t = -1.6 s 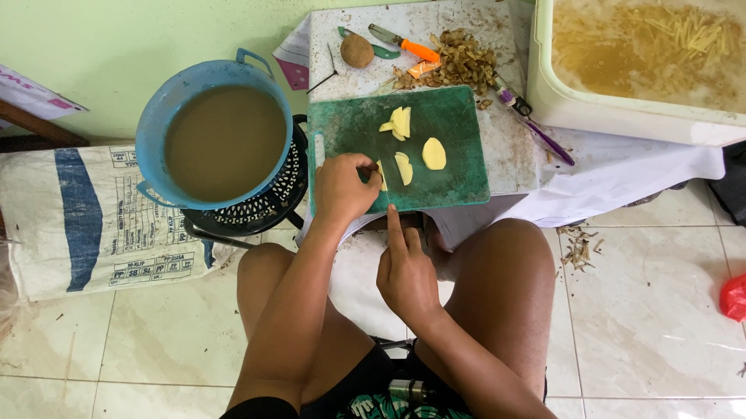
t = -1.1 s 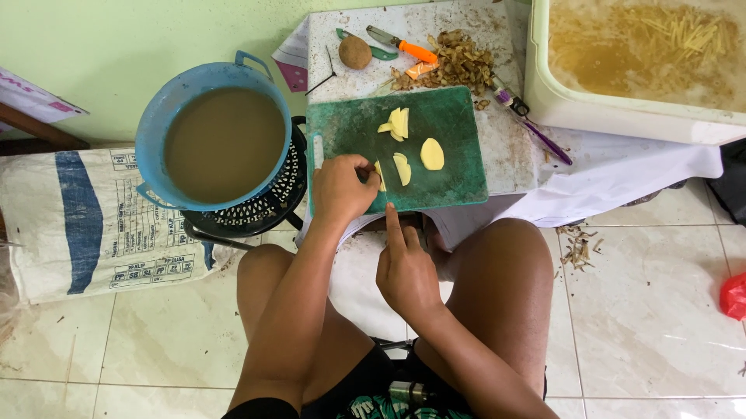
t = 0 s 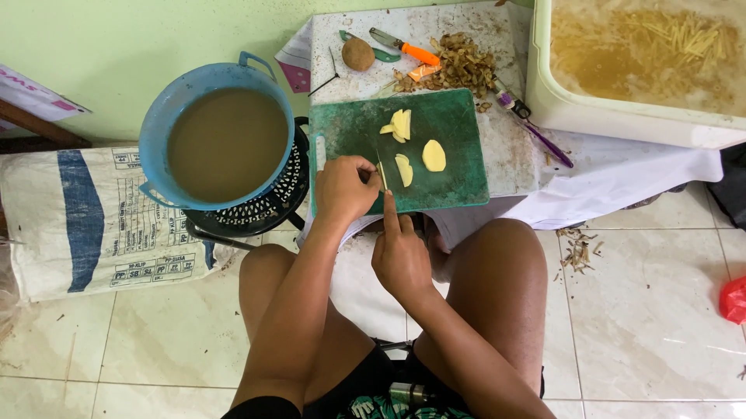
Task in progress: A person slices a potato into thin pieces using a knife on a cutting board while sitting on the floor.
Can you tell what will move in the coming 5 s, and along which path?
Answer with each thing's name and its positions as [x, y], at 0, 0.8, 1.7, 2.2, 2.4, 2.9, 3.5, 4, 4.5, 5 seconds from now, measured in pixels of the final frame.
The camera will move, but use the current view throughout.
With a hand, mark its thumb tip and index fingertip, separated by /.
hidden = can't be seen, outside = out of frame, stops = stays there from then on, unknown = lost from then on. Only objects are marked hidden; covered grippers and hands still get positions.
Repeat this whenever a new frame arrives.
black-handled kitchen knife: [386, 186] [392, 206] [399, 186] [399, 191] [399, 191] [399, 198] [388, 186] [386, 186] [382, 191] [383, 192]
small peeled potato wedge: [381, 176] [382, 177] [370, 164] [370, 164] [370, 164] [370, 164] [375, 168] [376, 174] stops
left hand: [370, 180]/[374, 177] [372, 181]/[375, 177] [380, 168]/[381, 152] [387, 172]/[388, 155] [390, 175]/[388, 157] [404, 173]/[389, 160] [368, 173]/[369, 166] [368, 176]/[369, 173] stops
right hand: [390, 235]/[389, 192] [401, 256]/[397, 214] [410, 235]/[405, 198] [409, 241]/[404, 201] [409, 241]/[404, 201] [408, 241]/[402, 204] [394, 233]/[395, 196] [396, 233]/[389, 195] [390, 240]/[383, 199] [390, 241]/[383, 199]

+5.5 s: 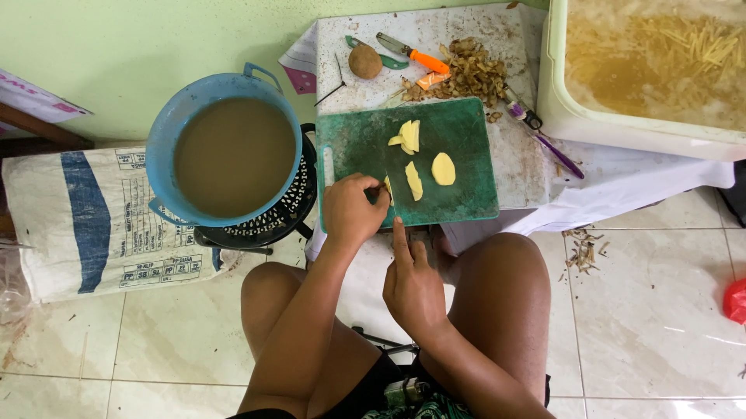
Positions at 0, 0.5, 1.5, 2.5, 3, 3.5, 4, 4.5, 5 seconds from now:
black-handled kitchen knife: [395, 212] [393, 207] [399, 223] [423, 222] [414, 217] [405, 213] [395, 215] [394, 215] [393, 209]
left hand: [383, 192]/[381, 192] [382, 193]/[381, 191] [379, 192]/[381, 188] [393, 191]/[411, 175] [382, 185]/[399, 158] [377, 192]/[380, 185] stops
right hand: [402, 262]/[396, 220] [400, 257]/[396, 215] [411, 277]/[404, 235] [434, 267]/[419, 231] [428, 266]/[417, 227] [409, 259]/[407, 220] [402, 264]/[396, 223] [400, 264]/[394, 222] [399, 261]/[396, 217]

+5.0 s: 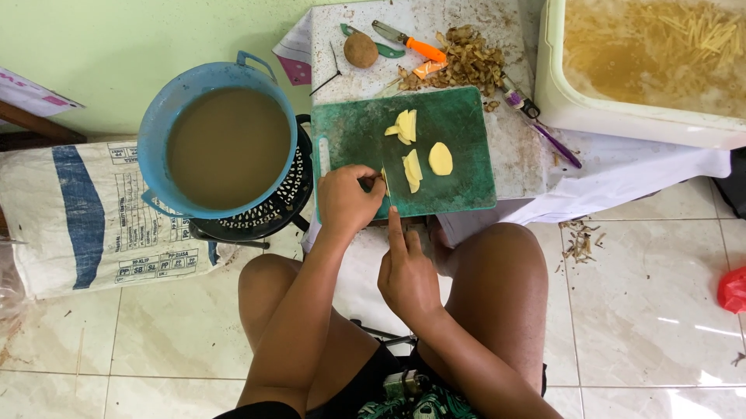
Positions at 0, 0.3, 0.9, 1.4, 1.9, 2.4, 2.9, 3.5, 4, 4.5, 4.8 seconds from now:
black-handled kitchen knife: [390, 201] [390, 198] [393, 202] [421, 200] [420, 201] [423, 200] [398, 206] [391, 208] [388, 203] [388, 198] [387, 195]
left hand: [376, 184]/[378, 180] [378, 185]/[378, 182] [376, 181]/[379, 180] [375, 166]/[376, 153] [407, 166]/[385, 139] [362, 157]/[362, 147] [368, 182]/[372, 177] stops
right hand: [397, 253]/[393, 209] [396, 248]/[394, 205] [401, 254]/[396, 209] [434, 241]/[418, 207] [433, 242]/[417, 209] [428, 240]/[429, 200] [406, 248]/[402, 209] [400, 254]/[394, 213] [395, 254]/[392, 211] [393, 251]/[393, 207] [391, 249]/[391, 204]

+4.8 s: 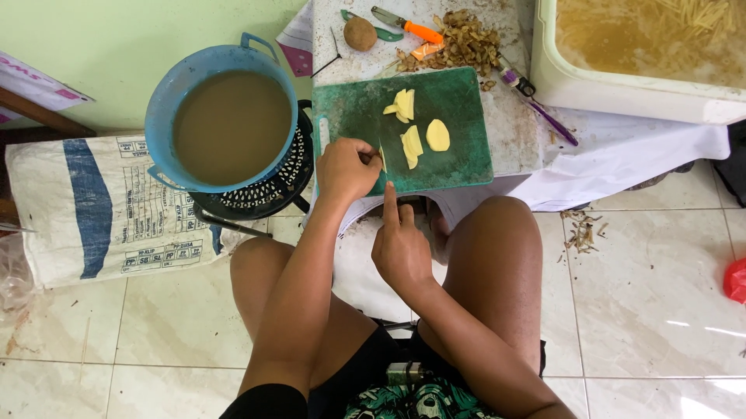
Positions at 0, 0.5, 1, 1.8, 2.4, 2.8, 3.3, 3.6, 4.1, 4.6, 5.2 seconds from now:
black-handled kitchen knife: [387, 176] [385, 170] [387, 171] [418, 172] [417, 173] [412, 174] [397, 183] [397, 178] [386, 180] stops
left hand: [373, 161]/[374, 160] [371, 162]/[372, 158] [373, 163]/[375, 158] [400, 156]/[405, 143] [411, 144]/[414, 126] [373, 162]/[378, 157] [374, 165]/[372, 158] [371, 167]/[370, 157] [373, 169]/[373, 159] stops
right hand: [392, 228]/[391, 184] [390, 220]/[390, 177] [393, 223]/[391, 181] [427, 211]/[418, 179] [426, 213]/[415, 180] [422, 217]/[415, 182] [403, 220]/[402, 184] [401, 219]/[399, 182] [395, 223]/[388, 186] stops

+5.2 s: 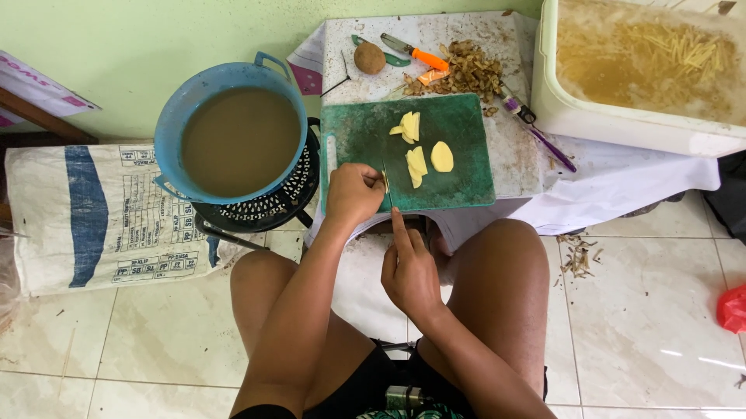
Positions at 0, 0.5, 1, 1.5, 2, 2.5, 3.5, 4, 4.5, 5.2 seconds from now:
black-handled kitchen knife: [390, 203] [389, 200] [391, 201] [398, 202] [392, 206] [411, 205] [483, 195] [445, 209] [473, 167] [420, 200]
small peeled potato wedge: [385, 182] [385, 183] [383, 183] [382, 176] [377, 170] [385, 136] [383, 145] stops
oval peeled potato piece: [442, 157] [442, 157] [442, 157] [442, 157] [442, 157] [442, 157] [443, 164] [366, 145] [371, 167] [376, 181]
bunch of thin potato slices: [416, 165] [416, 165] [416, 165] [416, 165] [416, 165] [416, 165] [416, 165] [416, 165] [426, 136] [428, 137]
left hand: [375, 187]/[379, 181] [375, 187]/[378, 182] [375, 187]/[378, 181] [370, 180]/[375, 178] [385, 176]/[372, 151] [383, 147]/[378, 132] [442, 171]/[452, 149] [366, 150]/[371, 134] [370, 174]/[381, 161] [373, 197]/[381, 187]
right hand: [398, 246]/[392, 209] [394, 244]/[389, 208] [398, 246]/[394, 208] [411, 243]/[400, 207] [401, 247]/[388, 215] [421, 247]/[411, 214] [490, 227]/[491, 207] [466, 226]/[457, 210] [497, 182]/[487, 167] [436, 222]/[431, 203]

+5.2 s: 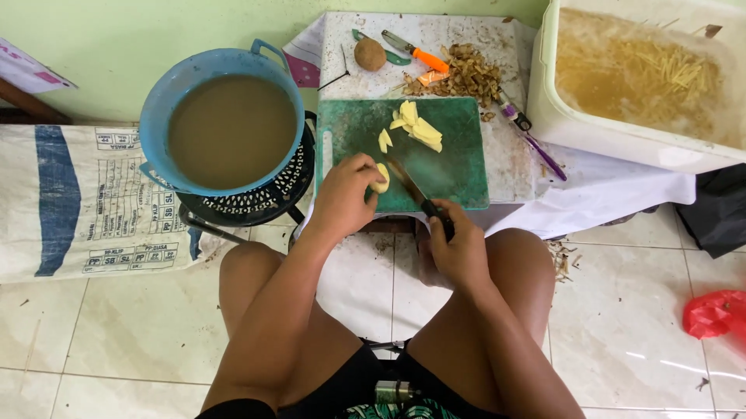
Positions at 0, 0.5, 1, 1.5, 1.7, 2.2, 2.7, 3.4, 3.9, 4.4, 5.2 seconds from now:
black-handled kitchen knife: [421, 199] [430, 171] [421, 201] [396, 195] [392, 197] [390, 197] [387, 192] [390, 200] [416, 211] [428, 200] [397, 203]
small peeled potato wedge: [385, 141] [396, 130] [402, 132] stops
half-moon potato piece: hidden hidden hidden hidden hidden hidden hidden hidden [407, 175] [422, 163] [417, 165]
left hand: [374, 194]/[383, 184] [373, 189]/[377, 173] [370, 179]/[373, 174] [377, 177]/[374, 176] [376, 180]/[373, 177] [376, 180]/[374, 179] [374, 179]/[372, 178] [376, 179]/[374, 178] [376, 181]/[374, 179] [424, 180]/[418, 168] [369, 180]/[373, 174]
right hand: [436, 222]/[431, 203] [446, 193]/[441, 174] [431, 227]/[432, 202] [405, 240]/[401, 202] [402, 243]/[396, 203] [398, 246]/[393, 205] [394, 238]/[393, 195] [399, 248]/[395, 206] [426, 253]/[420, 216] [441, 241]/[432, 205] [403, 241]/[402, 203]

